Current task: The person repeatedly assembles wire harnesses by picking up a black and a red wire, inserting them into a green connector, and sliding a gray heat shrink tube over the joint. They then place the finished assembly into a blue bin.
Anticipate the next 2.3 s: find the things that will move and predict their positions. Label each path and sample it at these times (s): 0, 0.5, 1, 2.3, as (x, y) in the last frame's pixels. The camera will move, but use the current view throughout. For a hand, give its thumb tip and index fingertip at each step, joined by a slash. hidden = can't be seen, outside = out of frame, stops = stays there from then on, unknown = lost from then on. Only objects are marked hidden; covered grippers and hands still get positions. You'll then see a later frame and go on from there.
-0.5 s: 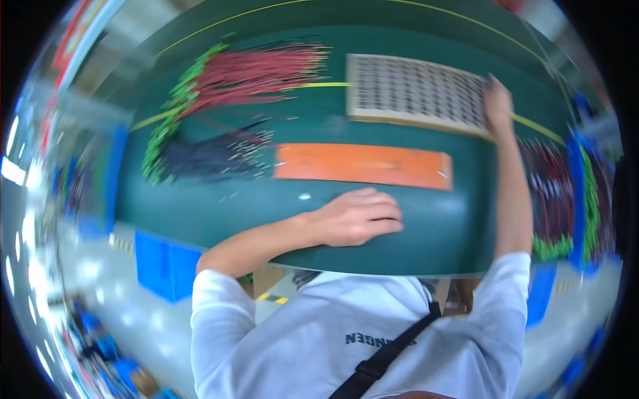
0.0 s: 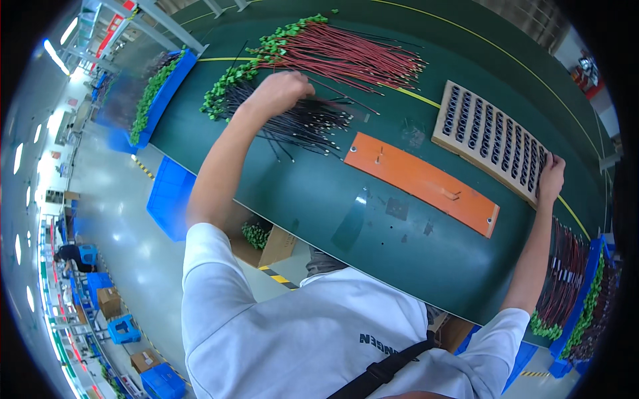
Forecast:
dark wire with green connector: hidden (250, 121) (236, 64) (328, 101)
left hand: (297, 93)/(308, 89) (238, 104)/(245, 100) (226, 77)/(222, 79) outside

